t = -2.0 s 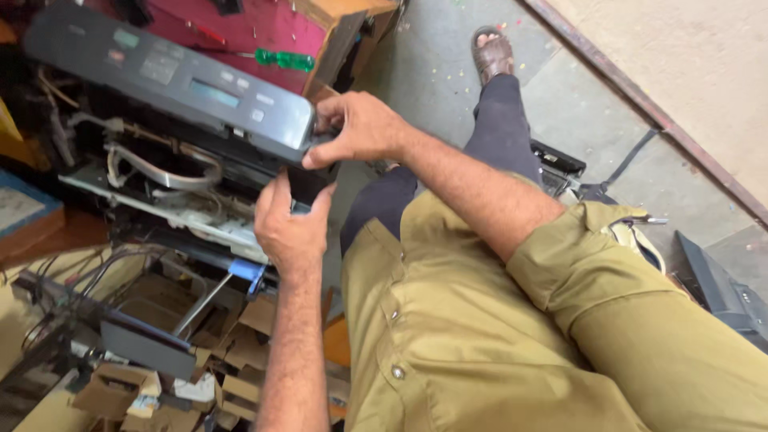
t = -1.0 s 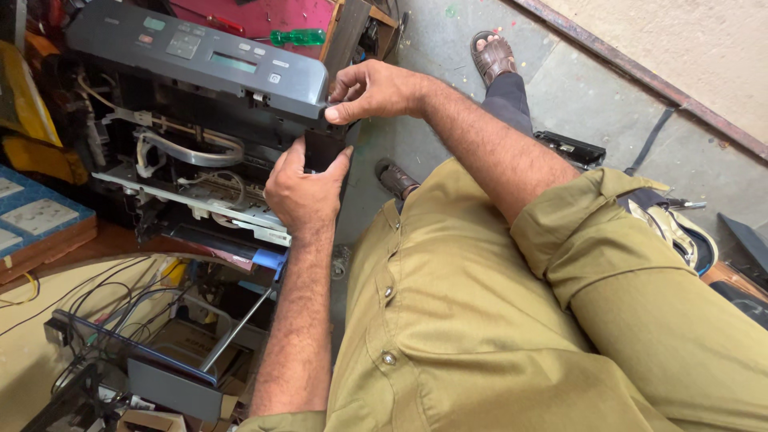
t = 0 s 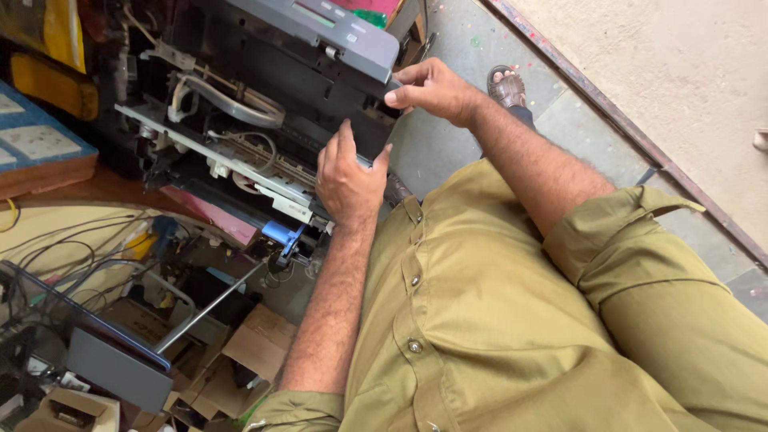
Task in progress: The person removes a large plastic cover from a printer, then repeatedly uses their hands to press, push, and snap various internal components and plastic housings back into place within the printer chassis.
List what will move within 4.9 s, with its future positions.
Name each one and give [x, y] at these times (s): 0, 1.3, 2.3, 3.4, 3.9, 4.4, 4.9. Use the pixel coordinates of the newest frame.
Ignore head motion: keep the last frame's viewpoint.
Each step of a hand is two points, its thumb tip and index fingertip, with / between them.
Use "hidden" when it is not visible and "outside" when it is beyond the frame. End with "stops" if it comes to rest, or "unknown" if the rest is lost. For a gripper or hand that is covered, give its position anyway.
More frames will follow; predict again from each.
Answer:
black printer with grey control panel: [250, 110] [267, 130] [307, 134] [295, 135] [282, 130] [256, 110] [280, 127]
left hand: [388, 153]/[345, 123] [391, 147]/[348, 115] [380, 134]/[366, 116] [368, 133]/[358, 121] [379, 141]/[359, 122] [383, 138]/[362, 121] [373, 134]/[362, 121]
right hand: [391, 102]/[383, 94] [410, 96]/[419, 98] [427, 72]/[414, 70] [421, 74]/[399, 78] [415, 129]/[396, 86] [404, 125]/[410, 81] [412, 94]/[414, 70]

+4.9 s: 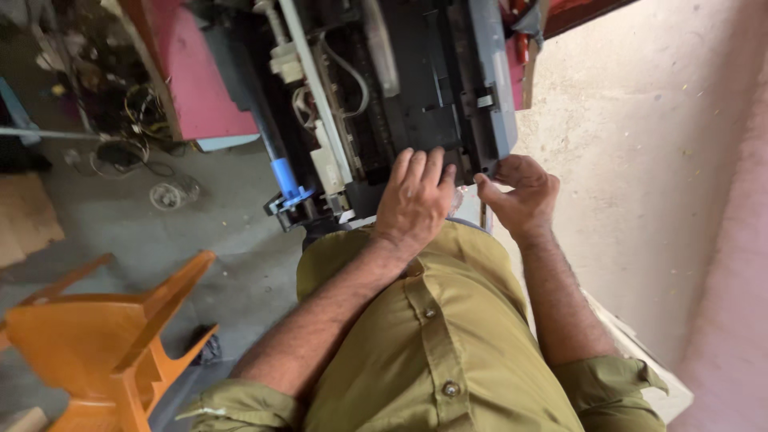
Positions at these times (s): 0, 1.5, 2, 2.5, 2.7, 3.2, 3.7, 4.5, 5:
black printer with grey control panel: [366, 90] [391, 88] [387, 106] [384, 109] [385, 109] [392, 114] [388, 112] [397, 114] [396, 114]
left hand: [447, 180]/[447, 163] [454, 148]/[449, 128] [448, 157]/[446, 138] [445, 162]/[443, 154] [445, 159]/[443, 149] [445, 157]/[443, 142] [448, 159]/[444, 142] [445, 161]/[445, 143] [448, 151]/[448, 141]
right hand: [480, 176]/[495, 162] [505, 139]/[490, 137] [498, 152]/[481, 142] [491, 168]/[476, 157] [485, 160]/[491, 158] [489, 149]/[502, 157] [481, 137]/[534, 113] [479, 125]/[492, 80] [478, 127]/[495, 61]

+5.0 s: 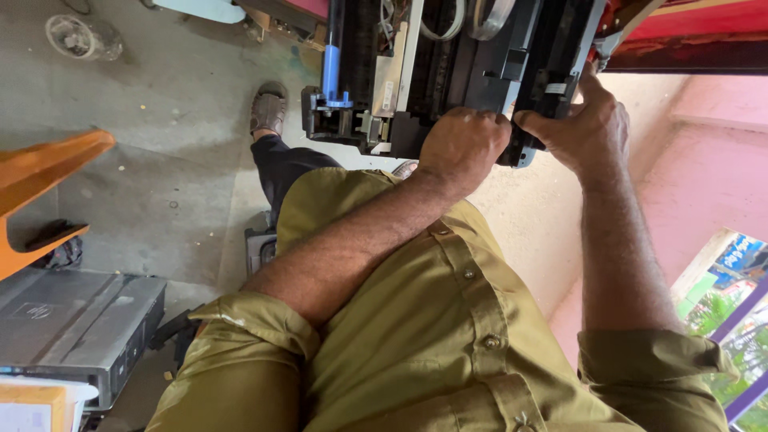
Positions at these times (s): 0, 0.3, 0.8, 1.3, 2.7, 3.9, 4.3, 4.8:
black printer with grey control panel: [450, 70] [447, 69] [445, 76] [433, 73] [429, 71] [468, 17] [459, 19] [453, 21]
left hand: [484, 129]/[488, 119] [481, 131]/[486, 119] [476, 137]/[482, 127] [473, 138]/[478, 127] [425, 150]/[440, 122] [422, 160]/[452, 116] [414, 153]/[441, 107] [426, 153]/[452, 113]
right hand: [525, 119]/[567, 64] [512, 121]/[577, 57] [521, 131]/[587, 73] [514, 123]/[581, 69] [498, 123]/[552, 93] [425, 168]/[447, 143] stops

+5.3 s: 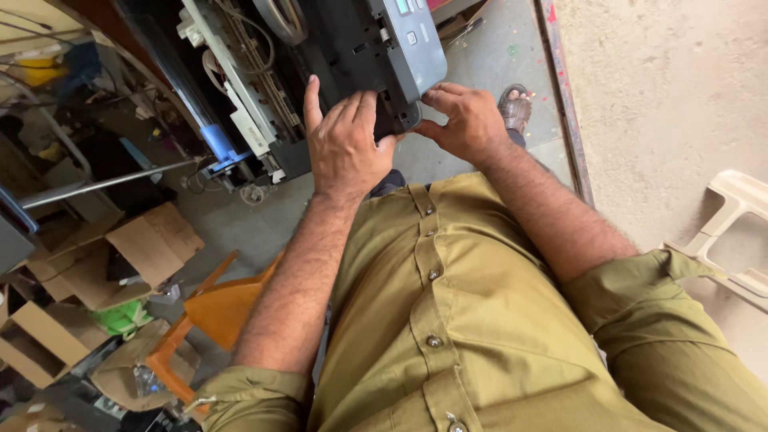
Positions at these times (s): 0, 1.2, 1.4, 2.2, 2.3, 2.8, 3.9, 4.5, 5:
black printer with grey control panel: [294, 70] [315, 77] [320, 79] [316, 77] [319, 77] [323, 80] [320, 73] [314, 69] [313, 76]
left hand: [392, 132]/[371, 88] [393, 142]/[358, 89] [394, 145]/[358, 92] [396, 148]/[365, 96] [396, 144]/[365, 92] [386, 117]/[368, 84] [392, 123]/[370, 101] [397, 138]/[368, 89] [400, 140]/[370, 91]
right hand: [414, 127]/[418, 95] [447, 102]/[431, 75] [439, 93]/[424, 86] [431, 108]/[416, 85] [426, 110]/[415, 88] [427, 108]/[411, 76] [429, 113]/[413, 82] [429, 116]/[412, 93] [428, 113]/[408, 95]

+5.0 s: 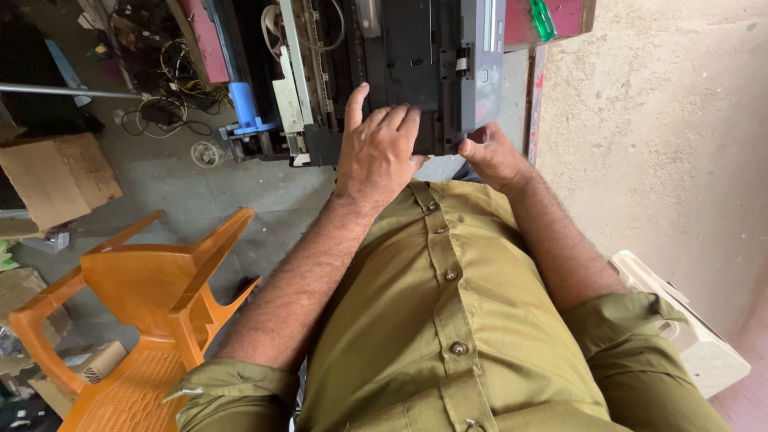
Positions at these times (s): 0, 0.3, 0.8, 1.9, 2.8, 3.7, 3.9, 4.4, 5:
black printer with grey control panel: [360, 72] [360, 73] [364, 79] [366, 87] [368, 79] [367, 78] [362, 78] [358, 65] [358, 69]
right hand: [465, 147]/[439, 120] [472, 141]/[441, 113] [470, 141]/[446, 114] [474, 137]/[456, 104] [462, 138]/[458, 99] [469, 138]/[448, 121] [489, 127]/[442, 115] [466, 140]/[454, 134] [463, 138]/[439, 128]

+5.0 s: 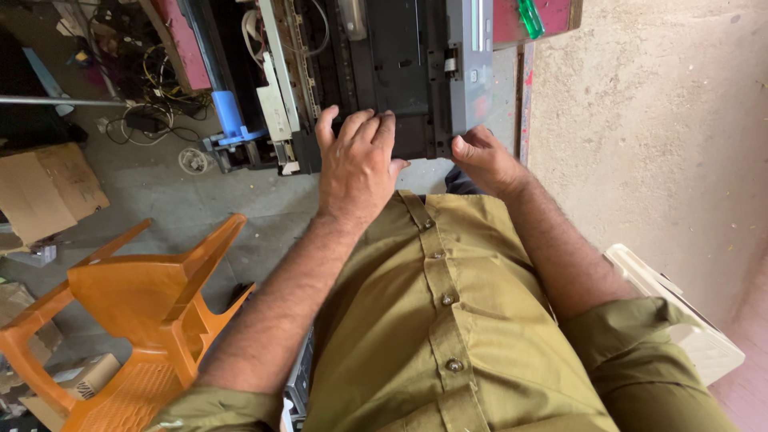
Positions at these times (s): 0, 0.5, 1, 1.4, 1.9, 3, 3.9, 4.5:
black printer with grey control panel: [346, 74] [352, 77] [362, 69] [356, 76] [349, 87] [348, 102] [334, 95] [335, 82]
left hand: [405, 165]/[388, 115] [403, 174]/[380, 125] [377, 191]/[354, 179] [397, 156]/[372, 137] [399, 148]/[358, 139] [394, 132]/[373, 130] [407, 103]/[356, 121] [415, 100]/[368, 117]
right hand: [455, 142]/[430, 131] [469, 143]/[441, 126] [459, 142]/[444, 110] [460, 138]/[435, 112] [465, 149]/[431, 123] [447, 127]/[403, 101] [503, 94]/[407, 89] [482, 62]/[422, 80]

